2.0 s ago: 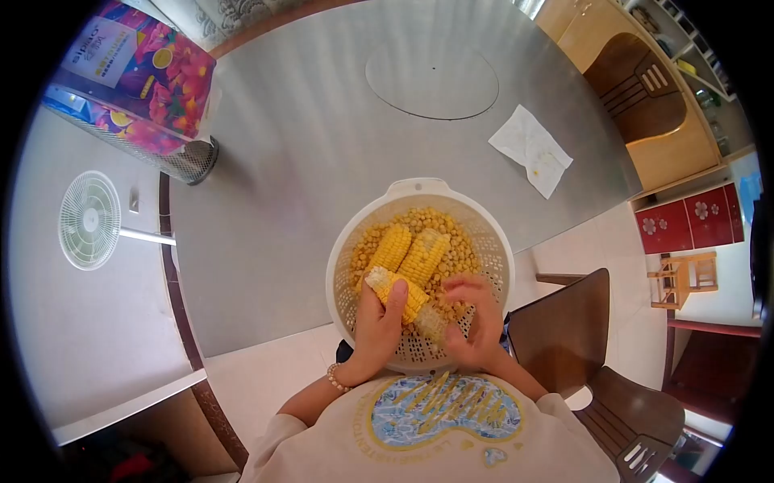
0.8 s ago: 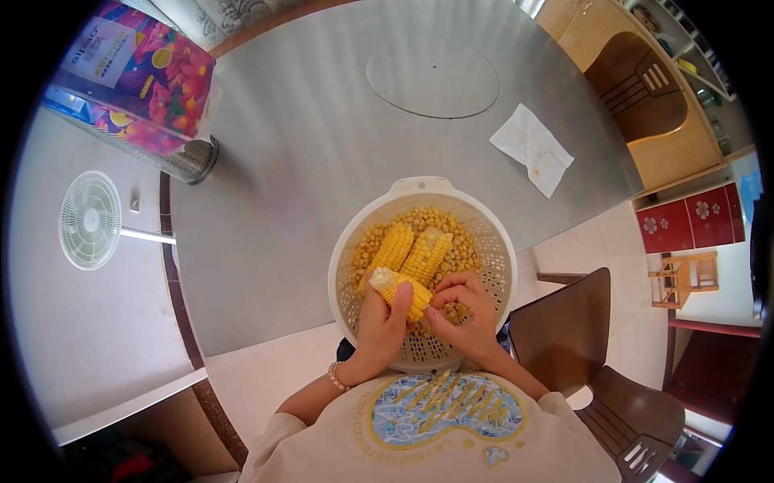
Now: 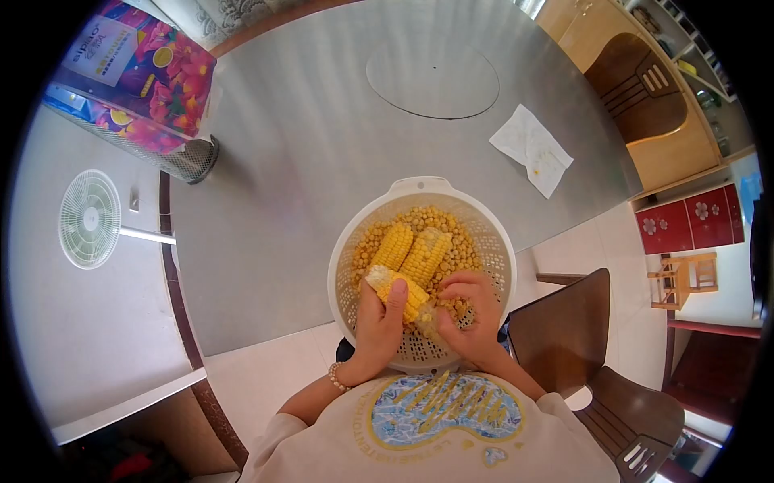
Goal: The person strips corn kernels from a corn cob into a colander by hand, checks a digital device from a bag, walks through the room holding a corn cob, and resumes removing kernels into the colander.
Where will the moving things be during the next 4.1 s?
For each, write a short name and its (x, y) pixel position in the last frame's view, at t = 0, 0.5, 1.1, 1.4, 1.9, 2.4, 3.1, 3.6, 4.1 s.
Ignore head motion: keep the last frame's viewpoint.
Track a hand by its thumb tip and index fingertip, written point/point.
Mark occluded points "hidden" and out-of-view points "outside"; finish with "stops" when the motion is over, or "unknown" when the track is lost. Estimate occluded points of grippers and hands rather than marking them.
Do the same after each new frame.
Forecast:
half-stripped corn cob: (406, 299) (404, 298) (401, 295) (401, 295) (406, 302) (405, 297) (399, 290) (410, 303) (421, 293)
left hand: (397, 282)/(392, 270) (399, 282)/(393, 269) (400, 282)/(388, 269) (400, 280)/(387, 266) (404, 281)/(392, 269) (407, 285)/(392, 273) (394, 282)/(382, 266) (391, 277)/(398, 271) (428, 302)/(417, 265)
right hand: (443, 308)/(451, 297) (427, 312)/(432, 299) (421, 315)/(429, 297) (422, 313)/(428, 294) (425, 314)/(428, 300) (429, 304)/(435, 295) (431, 308)/(435, 304) (420, 316)/(423, 279) (432, 312)/(436, 265)

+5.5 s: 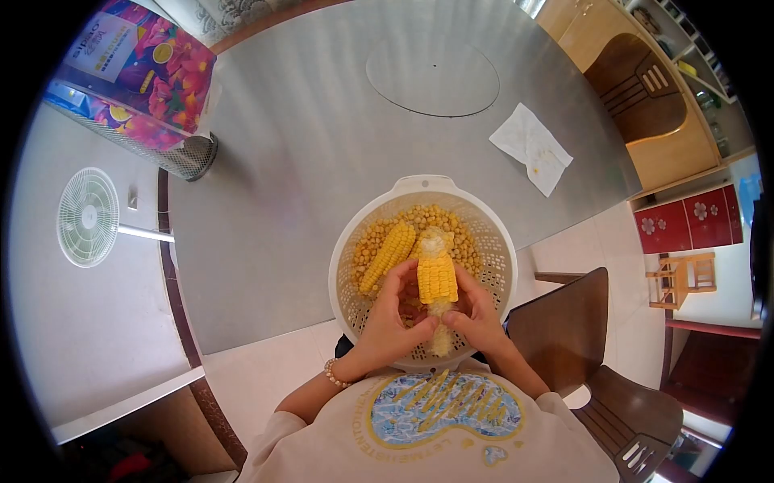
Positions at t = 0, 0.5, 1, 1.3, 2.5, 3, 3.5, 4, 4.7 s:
half-stripped corn cob: (437, 290) (433, 293) (422, 283) (417, 281) (424, 284) (437, 278) (424, 282) (429, 281) (422, 301)
left hand: (437, 321)/(420, 261) (434, 320)/(418, 262) (422, 308)/(416, 263) (420, 301)/(409, 264) (410, 304)/(413, 274) (416, 303)/(418, 270) (413, 298)/(412, 269) (415, 295)/(419, 268) (403, 277)/(418, 285)
right hand: (443, 318)/(437, 258) (435, 320)/(438, 257) (425, 314)/(436, 261) (422, 313)/(429, 260) (431, 313)/(435, 258) (439, 315)/(435, 265) (434, 311)/(436, 258) (430, 310)/(438, 258) (442, 300)/(433, 267)

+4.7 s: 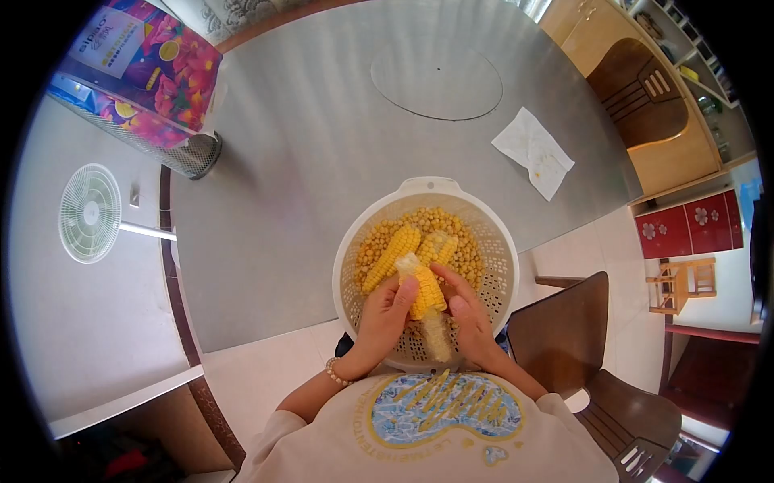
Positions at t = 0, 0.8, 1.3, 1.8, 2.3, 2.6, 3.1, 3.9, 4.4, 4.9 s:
half-stripped corn cob: (426, 302) (419, 298) (421, 298) (423, 310) (420, 309) (420, 288) (417, 288) (429, 280) (429, 291) (431, 299)
left hand: (408, 278)/(422, 286) (404, 276)/(414, 274) (415, 280)/(415, 276) (413, 285)/(412, 290) (399, 280)/(413, 284) (397, 278)/(410, 276) (419, 297)/(404, 268) (419, 297)/(414, 265) (419, 288)/(422, 281) (425, 290)/(421, 282)
right hand: (446, 301)/(437, 268) (440, 301)/(445, 291) (431, 312)/(436, 285) (442, 310)/(439, 290) (435, 306)/(435, 282) (425, 317)/(424, 284) (426, 313)/(432, 269) (430, 307)/(440, 263) (435, 308)/(430, 281) (441, 304)/(427, 286)

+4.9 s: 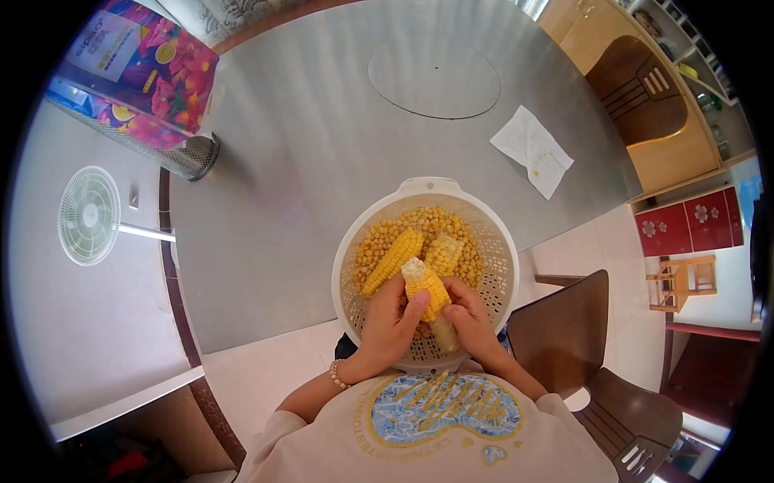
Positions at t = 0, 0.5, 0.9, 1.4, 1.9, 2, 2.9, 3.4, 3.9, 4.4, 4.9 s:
half-stripped corn cob: (431, 299) (422, 296) (419, 302) (420, 301) (420, 291) (423, 301) (416, 303) (414, 286) (409, 284) (405, 277) (354, 272)
left hand: (424, 291)/(421, 282) (412, 285)/(415, 279) (408, 282)/(412, 278) (410, 283)/(413, 278) (418, 286)/(410, 284) (421, 289)/(411, 286) (408, 283)/(409, 282) (404, 268)/(406, 261) (396, 271)/(396, 256) (392, 264)/(391, 251) (321, 249)/(346, 236)
right hand: (440, 304)/(426, 286) (432, 304)/(427, 289) (435, 298)/(428, 286) (435, 300)/(437, 286) (431, 308)/(435, 278) (435, 307)/(434, 279) (431, 306)/(427, 280) (430, 295)/(433, 271) (430, 297)/(438, 290) (425, 288)/(433, 278) (403, 295)/(399, 282)

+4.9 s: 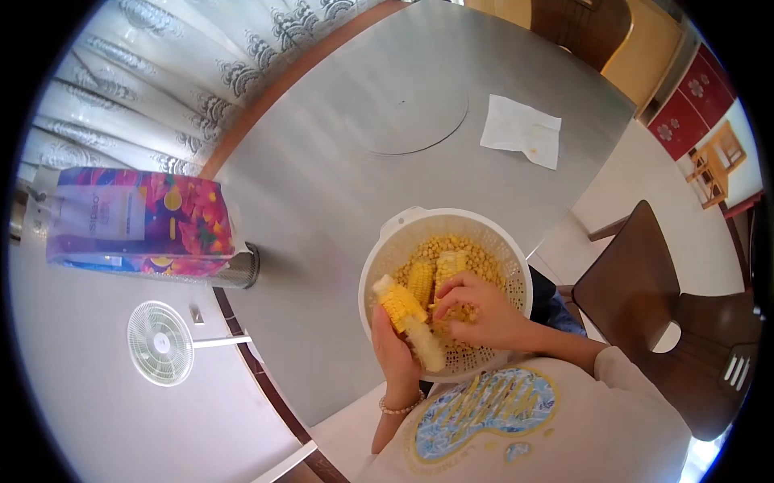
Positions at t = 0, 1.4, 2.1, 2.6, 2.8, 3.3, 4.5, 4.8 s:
half-stripped corn cob: (408, 318) (470, 309) (475, 300) (480, 309) (482, 310) (489, 303) (483, 310) (485, 312)
left hand: (372, 310)/(390, 291) (467, 316)/(460, 298) (490, 322)/(466, 298) (486, 334)/(462, 296) (478, 332)/(467, 295) (476, 323)/(470, 301) (476, 322)/(469, 304) (474, 326)/(470, 308)
right hand: (452, 321)/(444, 312) (455, 287)/(463, 286) (466, 270)/(467, 274) (462, 284)/(468, 282) (466, 279)/(468, 280) (480, 262)/(476, 265) (476, 274)/(472, 282) (482, 271)/(475, 277)

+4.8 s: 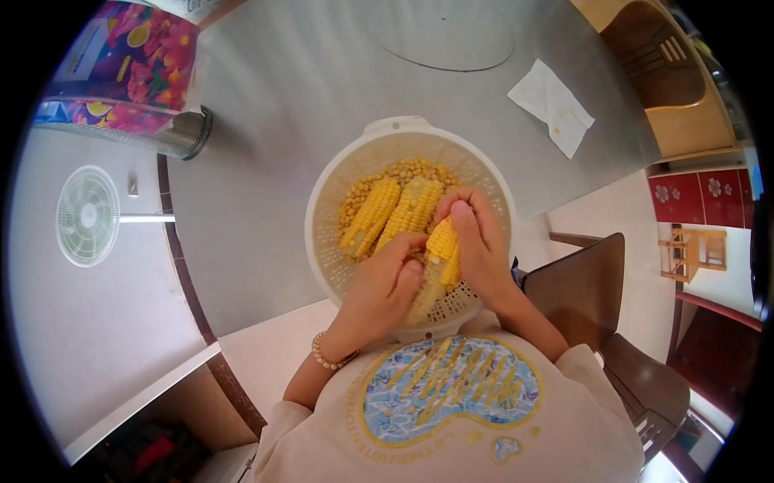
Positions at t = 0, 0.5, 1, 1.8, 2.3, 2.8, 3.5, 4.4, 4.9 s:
half-stripped corn cob: (440, 258) (438, 261) (443, 250) (441, 242) (443, 246) (453, 251) (451, 251) (444, 247) (440, 250)
left hand: (420, 269)/(421, 247) (417, 251)/(418, 246) (434, 256)/(429, 233) (449, 278)/(429, 269) (439, 277)/(425, 218) (446, 279)/(432, 224) (442, 261)/(436, 219) (439, 257)/(432, 225) (438, 255)/(431, 249)
right hand: (455, 208)/(444, 213) (452, 210)/(439, 216) (440, 207)/(429, 210) (435, 209)/(427, 205) (436, 213)/(438, 200) (448, 208)/(440, 206) (457, 202)/(443, 208) (455, 200)/(438, 205) (446, 208)/(434, 209)

